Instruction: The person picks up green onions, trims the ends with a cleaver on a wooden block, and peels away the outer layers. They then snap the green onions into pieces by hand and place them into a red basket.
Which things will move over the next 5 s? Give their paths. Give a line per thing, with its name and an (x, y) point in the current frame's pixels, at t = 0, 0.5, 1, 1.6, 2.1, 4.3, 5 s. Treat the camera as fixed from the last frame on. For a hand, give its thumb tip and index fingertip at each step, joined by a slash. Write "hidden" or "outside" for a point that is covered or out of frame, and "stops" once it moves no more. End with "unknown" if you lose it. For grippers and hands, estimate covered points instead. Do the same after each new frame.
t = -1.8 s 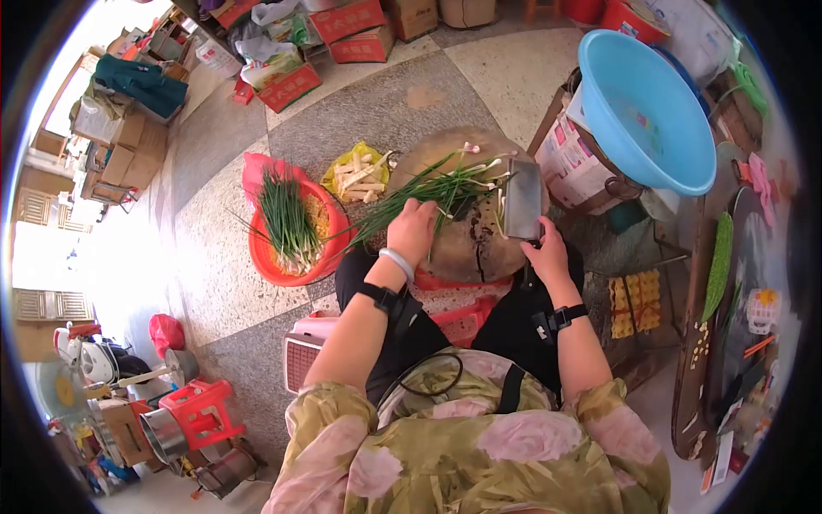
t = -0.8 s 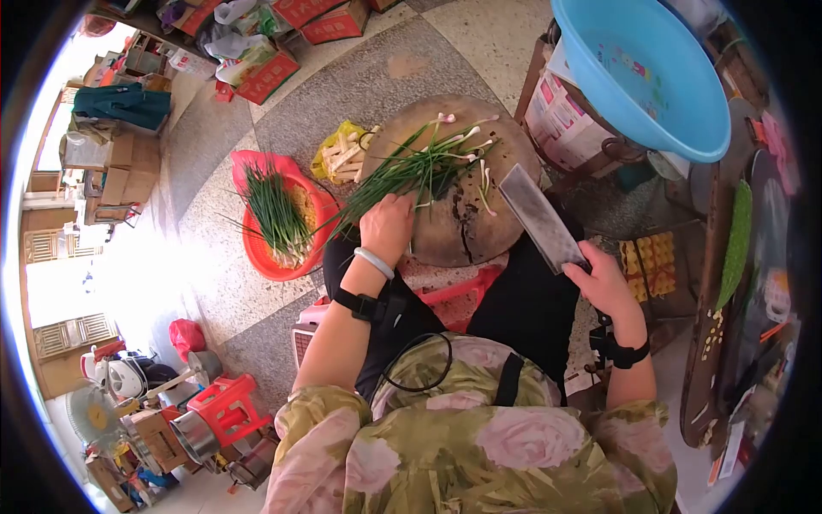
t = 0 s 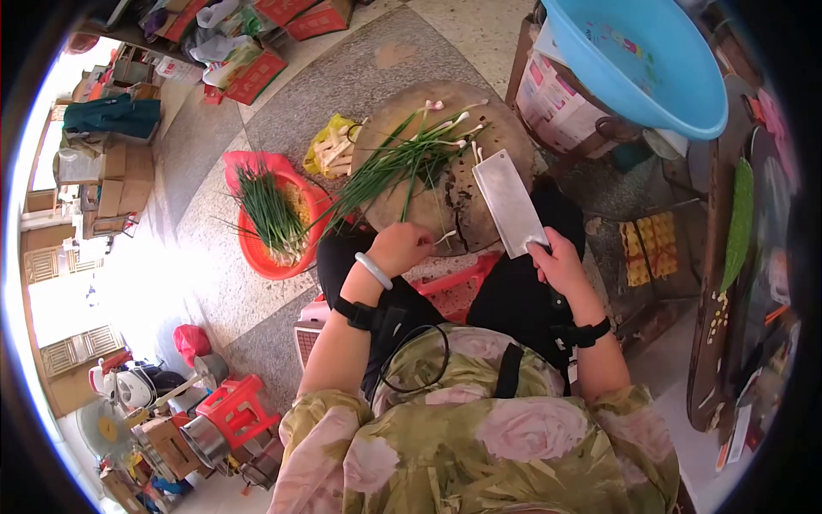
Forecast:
steel cleaver with black handle: (511, 208) (512, 206) (501, 238) (496, 234) (496, 230) (498, 227) hidden
single green onion: (434, 243) (461, 201) (452, 218) (456, 202) (437, 206) (416, 205) (400, 213)
left hand: (429, 248)/(426, 248) (463, 212)/(460, 202) (449, 228)/(444, 218) (455, 207)/(452, 206) (437, 206)/(434, 203) (412, 193)/(417, 190) (398, 211)/(394, 204)
right hand: (530, 245)/(535, 247) (530, 246)/(534, 248) (530, 280)/(541, 277) (521, 275)/(530, 270) (521, 269)/(530, 260) (518, 260)/(523, 261) unknown

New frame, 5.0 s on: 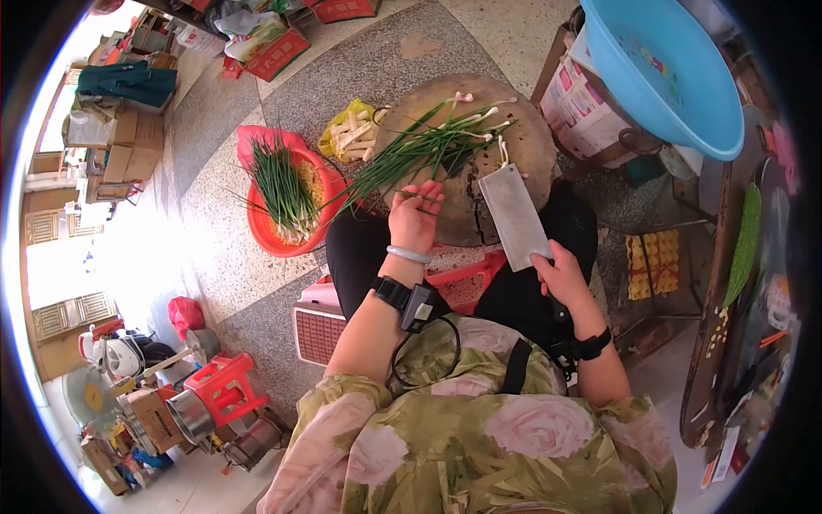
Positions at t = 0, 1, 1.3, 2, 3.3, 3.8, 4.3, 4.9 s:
steel cleaver with black handle: hidden (495, 242) (523, 226) (522, 221) (530, 215) stops
single green onion: (421, 198) (386, 199) (409, 208) (460, 249) (472, 166) hidden hidden hidden
left hand: (419, 196)/(416, 188) (384, 196)/(378, 188) (414, 201)/(414, 195) (462, 252)/(458, 246) (465, 181)/(460, 169) (461, 157)/(460, 152) (461, 155)/(455, 150) (451, 137)/(442, 132)

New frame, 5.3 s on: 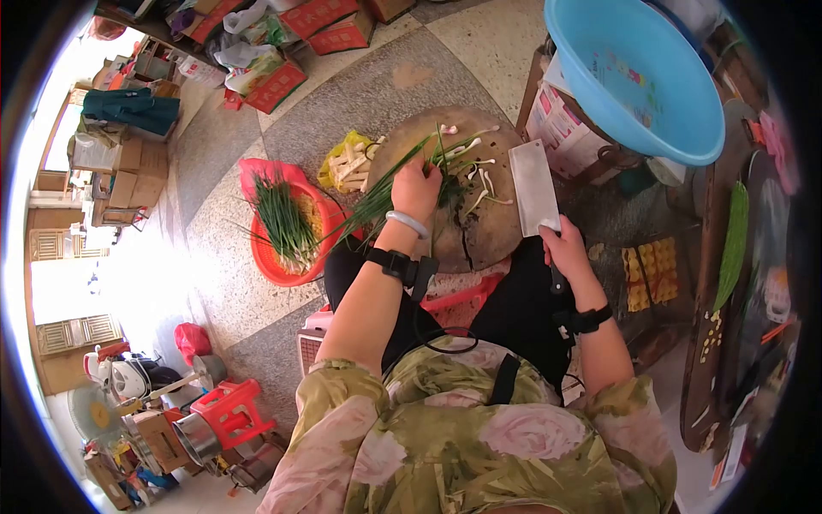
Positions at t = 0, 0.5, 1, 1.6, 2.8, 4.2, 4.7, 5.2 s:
steel cleaver with black handle: (536, 194) (511, 178) (509, 178) (504, 171) stops
single green onion: (433, 163) (428, 163) (420, 173) (409, 179) (410, 237) (419, 249) (426, 249) (435, 253)
left hand: (435, 166)/(426, 171) (431, 167)/(424, 168) (430, 179)/(427, 180) (405, 182)/(405, 181) (425, 246)/(429, 239) (420, 258)/(421, 246) (426, 259)/(427, 246) (440, 262)/(441, 250)
right hand: (541, 228)/(542, 229) (517, 211)/(535, 207) (514, 210)/(531, 210) (464, 174)/(467, 177) (424, 223)/(424, 220) (447, 235)/(448, 234) (464, 210)/(461, 216) (451, 232)/(453, 233)

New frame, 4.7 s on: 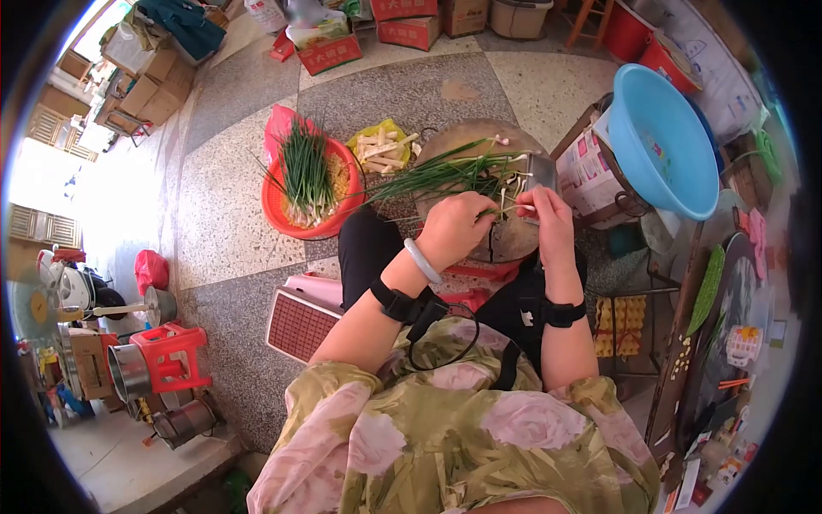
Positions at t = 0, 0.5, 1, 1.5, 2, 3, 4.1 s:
right hand: (530, 191)/(523, 197) (518, 204)/(515, 207) (512, 219)/(514, 213) (541, 205)/(540, 197) (520, 212)/(521, 204) (528, 212)/(531, 210) (517, 215)/(519, 210)

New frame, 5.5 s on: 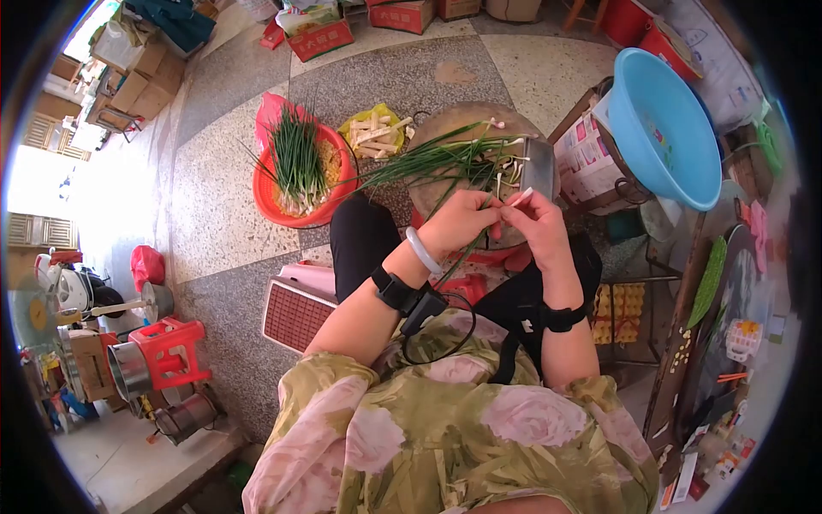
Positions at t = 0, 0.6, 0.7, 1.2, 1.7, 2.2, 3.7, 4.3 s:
single green onion: (491, 220) (490, 223) (490, 223) (490, 223) (489, 219) (491, 213) (507, 223) (535, 277)
left hand: (502, 213)/(504, 220) (504, 217)/(504, 225) (503, 215)/(504, 224) (500, 216)/(502, 221) (497, 217)/(509, 204) (495, 217)/(505, 205) (517, 233)/(512, 224) (538, 286)/(537, 273)
right hand: (512, 203)/(508, 202) (517, 202)/(509, 209) (522, 200)/(511, 206) (519, 207)/(515, 204) (513, 208)/(516, 202) (514, 208)/(517, 205) (600, 244)/(601, 240) (559, 288)/(561, 280)

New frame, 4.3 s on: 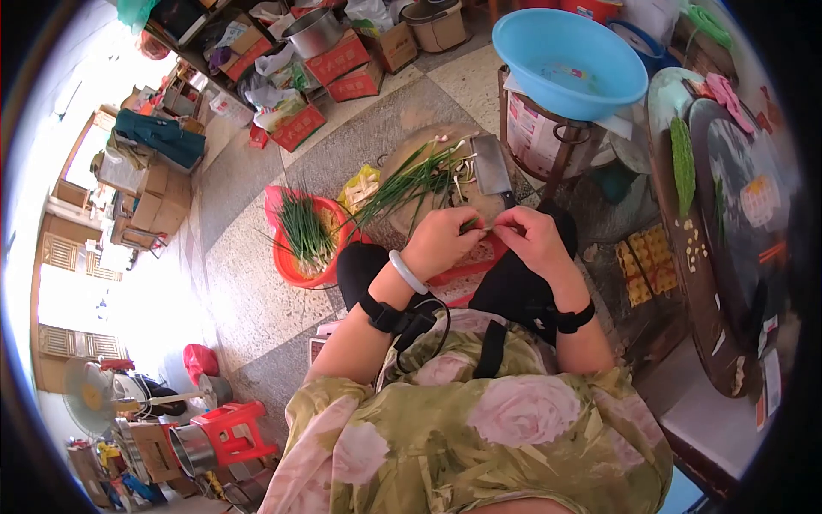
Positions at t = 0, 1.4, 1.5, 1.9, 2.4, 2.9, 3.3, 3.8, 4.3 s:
steel cleaver with black handle: (492, 168) (492, 168) (492, 168) (492, 168) (492, 168) (493, 170) (510, 178) (529, 187) (515, 217)
single green onion: (475, 229) (452, 229) (453, 229) (455, 239) (459, 228) (459, 222) (460, 215) (453, 201) (462, 206)
left hand: (480, 234)/(477, 226) (455, 232)/(454, 229) (457, 231)/(456, 228) (458, 245)/(454, 241) (466, 233)/(462, 234) (465, 220)/(466, 227) (466, 214)/(467, 221) (458, 195)/(459, 198) (465, 204)/(463, 205)
right hand: (502, 230)/(502, 223) (526, 208)/(528, 194) (508, 222)/(506, 207) (482, 224)/(483, 224) (483, 200)/(484, 201) (502, 203)/(509, 174) (520, 207)/(523, 203) (544, 210)/(544, 213) (530, 244)/(527, 244)

